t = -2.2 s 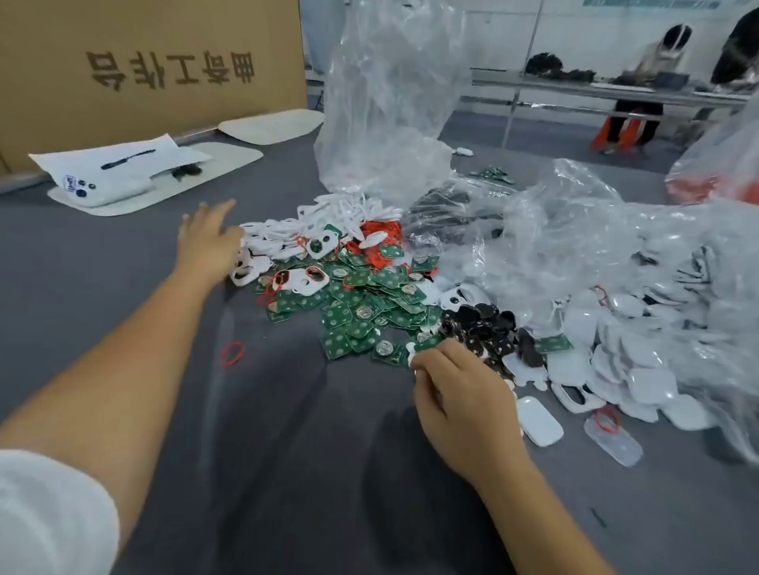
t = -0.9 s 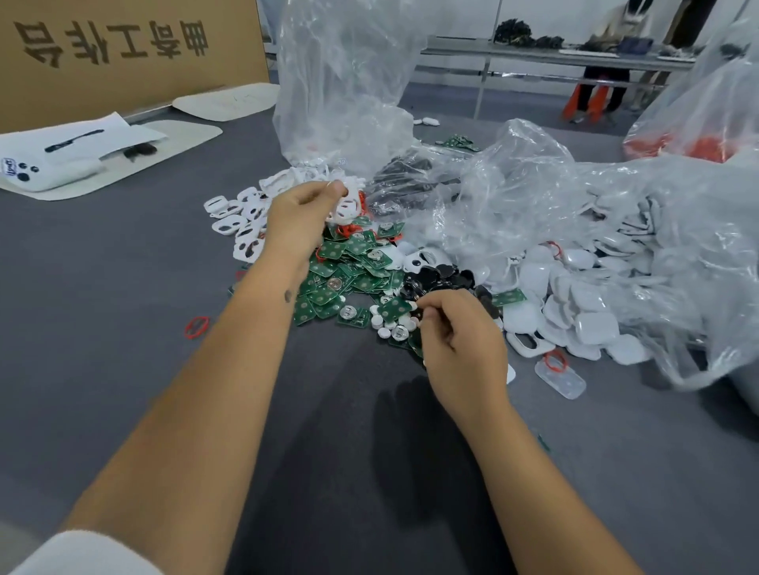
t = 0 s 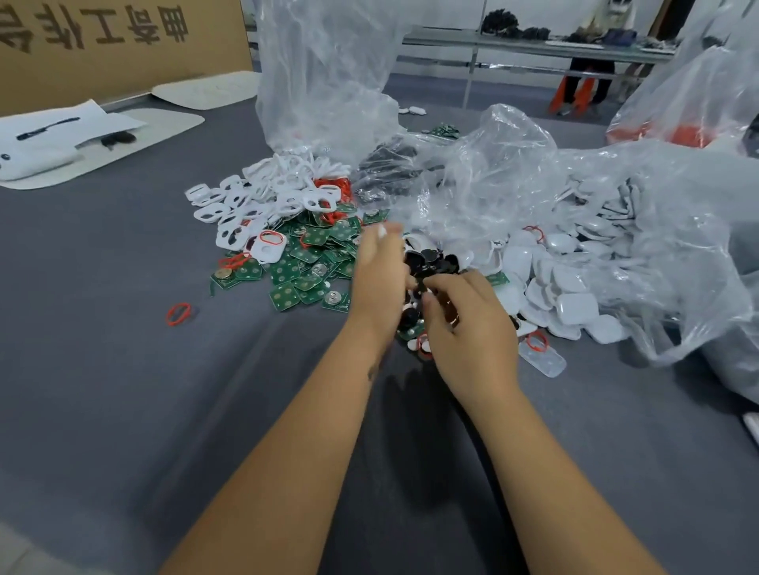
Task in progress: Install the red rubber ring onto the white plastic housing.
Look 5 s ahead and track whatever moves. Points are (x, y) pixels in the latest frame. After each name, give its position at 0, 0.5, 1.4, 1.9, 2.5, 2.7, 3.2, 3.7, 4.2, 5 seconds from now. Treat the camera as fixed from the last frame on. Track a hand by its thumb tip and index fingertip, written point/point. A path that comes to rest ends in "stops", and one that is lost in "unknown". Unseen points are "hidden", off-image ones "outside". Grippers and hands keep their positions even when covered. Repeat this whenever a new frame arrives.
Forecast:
white plastic housing: (381, 232) (360, 178) (362, 165) (391, 213) (387, 214) (417, 252) (410, 261) (413, 265) (411, 265) (403, 260)
red rubber ring: hidden hidden hidden hidden hidden (464, 261) (473, 256) (456, 271) (449, 280) (472, 276)
left hand: (401, 240)/(408, 230) (359, 186)/(359, 177) (377, 175)/(388, 161) (409, 215)/(400, 224) (425, 222)/(410, 224) (458, 253)/(448, 257) (462, 270)/(442, 262) (464, 265)/(449, 264) (452, 276)/(443, 264) (396, 246)/(417, 250)
right hand: (429, 294)/(422, 283) (426, 302)/(413, 304) (438, 296)/(427, 296) (459, 293)/(442, 287) (465, 280)/(452, 272) (468, 274)/(470, 254) (474, 273)/(469, 263) (456, 291)/(469, 273) (441, 297)/(453, 264) (464, 300)/(458, 261)

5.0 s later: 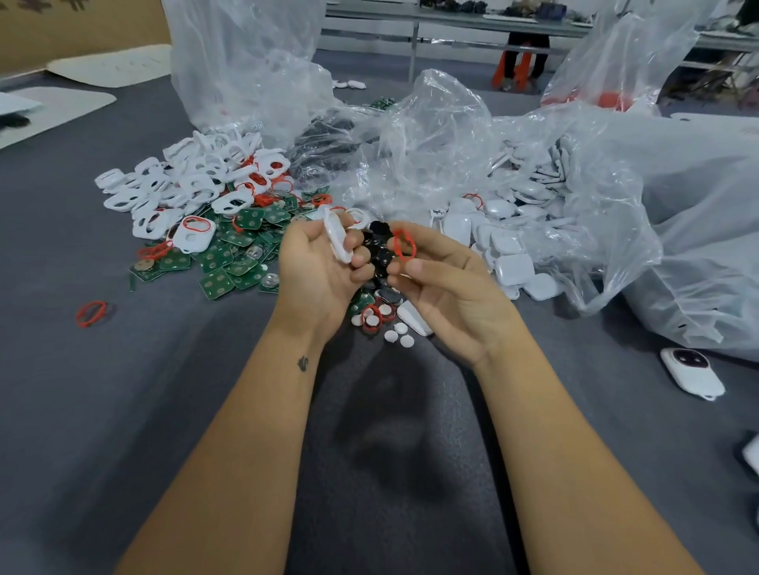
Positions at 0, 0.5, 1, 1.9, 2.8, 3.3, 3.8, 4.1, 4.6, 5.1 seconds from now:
white plastic housing: (337, 235) (380, 227) (395, 239) (401, 245) (395, 236) (393, 238) (393, 252) (384, 247) (385, 258) (389, 260)
red rubber ring: (404, 244) (410, 241) (408, 251) (412, 254) (411, 245) (407, 248) (399, 258) (392, 254) (391, 267) (392, 271)
left hand: (328, 221)/(350, 224) (381, 230)/(390, 222) (391, 245)/(401, 240) (390, 244)/(408, 244) (399, 248)/(411, 236) (398, 251)/(412, 243) (405, 268)/(419, 262) (396, 263)/(407, 254) (388, 257)/(403, 260) (391, 259)/(403, 262)
right hand: (399, 270)/(389, 230) (399, 264)/(399, 225) (406, 265)/(414, 237) (410, 270)/(413, 241) (404, 265)/(414, 234) (398, 267)/(409, 245) (396, 272)/(396, 252) (405, 269)/(397, 246) (406, 269)/(396, 253) (410, 278)/(401, 276)

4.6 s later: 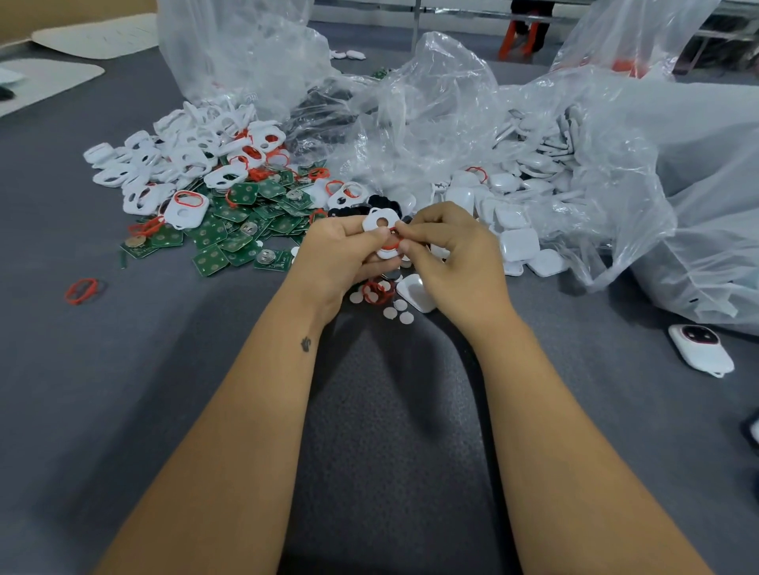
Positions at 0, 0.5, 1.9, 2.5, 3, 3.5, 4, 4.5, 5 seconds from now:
white plastic housing: (383, 231) (387, 233) (406, 218) (408, 211) (396, 210) (387, 213) (386, 227) (388, 219) (392, 220)
red rubber ring: (389, 241) (390, 245) (407, 229) (409, 224) (404, 223) (400, 225) (402, 230) stops
left hand: (386, 231)/(401, 234) (389, 233)/(402, 236) (405, 239)/(412, 209) (403, 232)/(404, 187) (398, 232)/(401, 213) (387, 229)/(383, 233) (382, 224)/(371, 237) (386, 222)/(369, 234) (391, 226)/(377, 230)
right hand: (405, 243)/(394, 226) (409, 253)/(399, 251) (415, 230)/(408, 222) (413, 234)/(412, 220) (406, 234)/(400, 206) (396, 241)/(394, 233) (414, 243)/(407, 240) (401, 234)/(405, 202) (399, 243)/(402, 209)

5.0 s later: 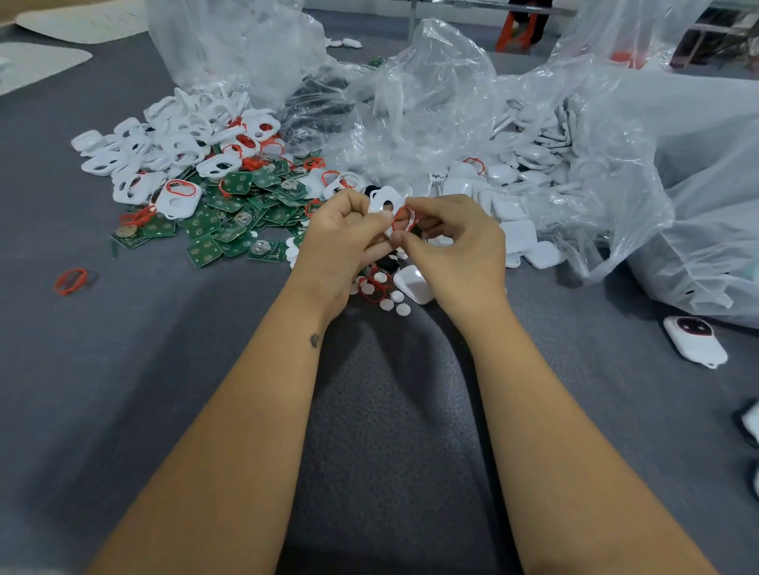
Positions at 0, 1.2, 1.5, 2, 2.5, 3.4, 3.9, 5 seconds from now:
red rubber ring: (404, 219) (392, 208) (399, 204) (412, 210) (410, 210) (410, 217) (407, 212) (394, 221)
left hand: (388, 217)/(374, 221) (384, 198)/(386, 200) (391, 199)/(381, 199) (404, 211)/(385, 212) (403, 209)/(389, 212) (405, 215)/(381, 220) (399, 212)/(379, 212) (388, 210)/(399, 206)
right hand: (397, 234)/(400, 199) (401, 226)/(401, 187) (406, 211)/(403, 219) (417, 214)/(412, 237) (405, 210)/(429, 228) (420, 213)/(414, 216) (412, 218)/(412, 220) (399, 226)/(404, 211)

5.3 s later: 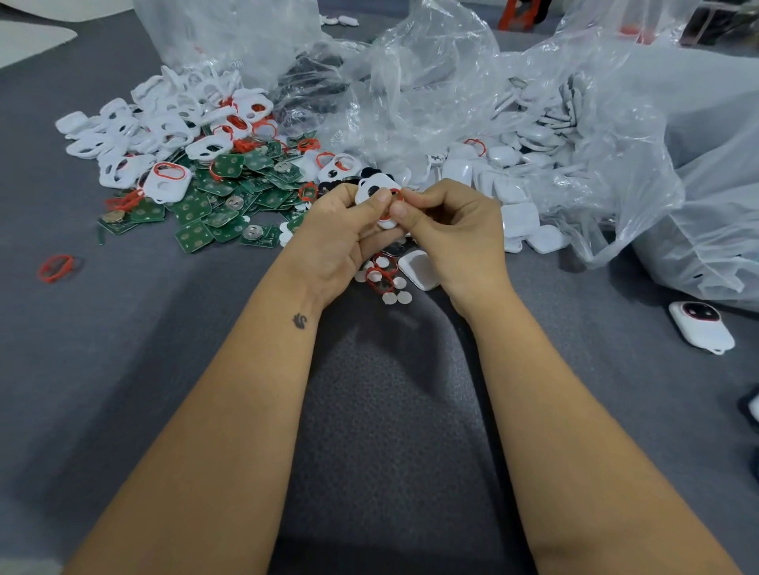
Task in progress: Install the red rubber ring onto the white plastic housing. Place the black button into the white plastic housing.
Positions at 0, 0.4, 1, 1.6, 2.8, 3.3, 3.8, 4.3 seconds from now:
white plastic housing: (378, 197) (379, 200) (391, 187) (405, 180) (413, 182) (420, 175) (317, 178) (283, 179)
red rubber ring: (390, 205) (387, 212) (398, 198) (401, 194) hidden (418, 186) (328, 185) (296, 185)
left hand: (386, 195)/(393, 195) (388, 200)/(387, 201) (397, 205)/(395, 183) (399, 209)/(404, 165) (388, 180)/(398, 166) (397, 191)/(393, 168) (306, 154)/(326, 141) (269, 157)/(291, 149)
right hand: (394, 211)/(401, 204) (394, 217)/(405, 214) (419, 204)/(412, 196) (411, 200)/(410, 183) (437, 180)/(414, 173) (418, 192)/(445, 161) (409, 203)/(397, 183) (387, 253)/(369, 237)

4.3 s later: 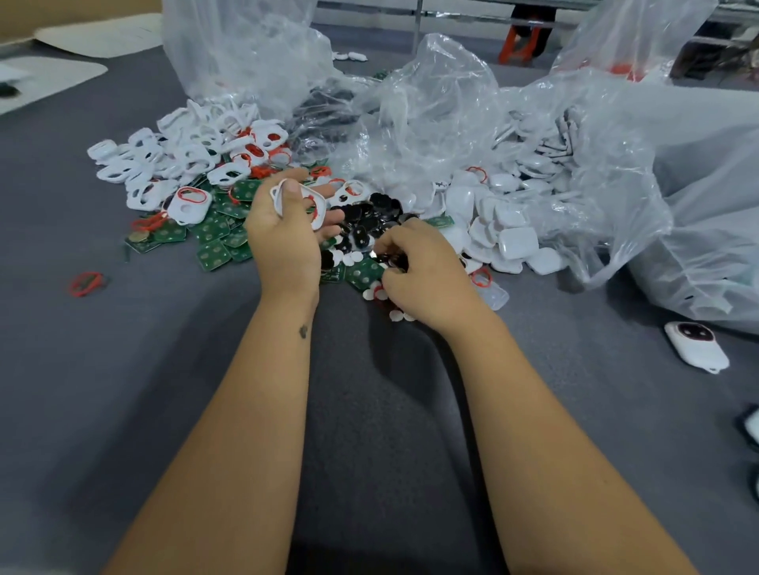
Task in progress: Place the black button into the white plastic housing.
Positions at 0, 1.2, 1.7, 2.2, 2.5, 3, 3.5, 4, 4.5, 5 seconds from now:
white plastic housing: (299, 204) (385, 215) (396, 207) (401, 196) (407, 200) (412, 201) (409, 200) (412, 204) (409, 199) (427, 232)
red rubber ring: (311, 210) (388, 225) (402, 219) (406, 215) (409, 212) (416, 212) (415, 210) (417, 216) (411, 212) (441, 233)
black oval button: hidden (423, 202) (405, 217) (407, 216) (408, 214) (416, 214) (415, 210) (417, 216) (411, 212) (441, 233)
left hand: (287, 184)/(307, 177) (375, 212)/(395, 209) (387, 216)/(407, 212) (392, 215)/(401, 198) (397, 215)/(402, 208) (402, 220)/(404, 207) (403, 221)/(401, 212) (404, 225)/(410, 208) (397, 211)/(413, 210) (426, 243)/(440, 237)
right hand: (394, 273)/(377, 257) (432, 211)/(434, 204) (416, 231)/(410, 228) (400, 226)/(394, 207) (414, 218)/(411, 216) (412, 222)/(416, 209) (428, 209)/(420, 210) (424, 210)/(418, 215) (422, 210)/(414, 208) (436, 199)/(418, 225)

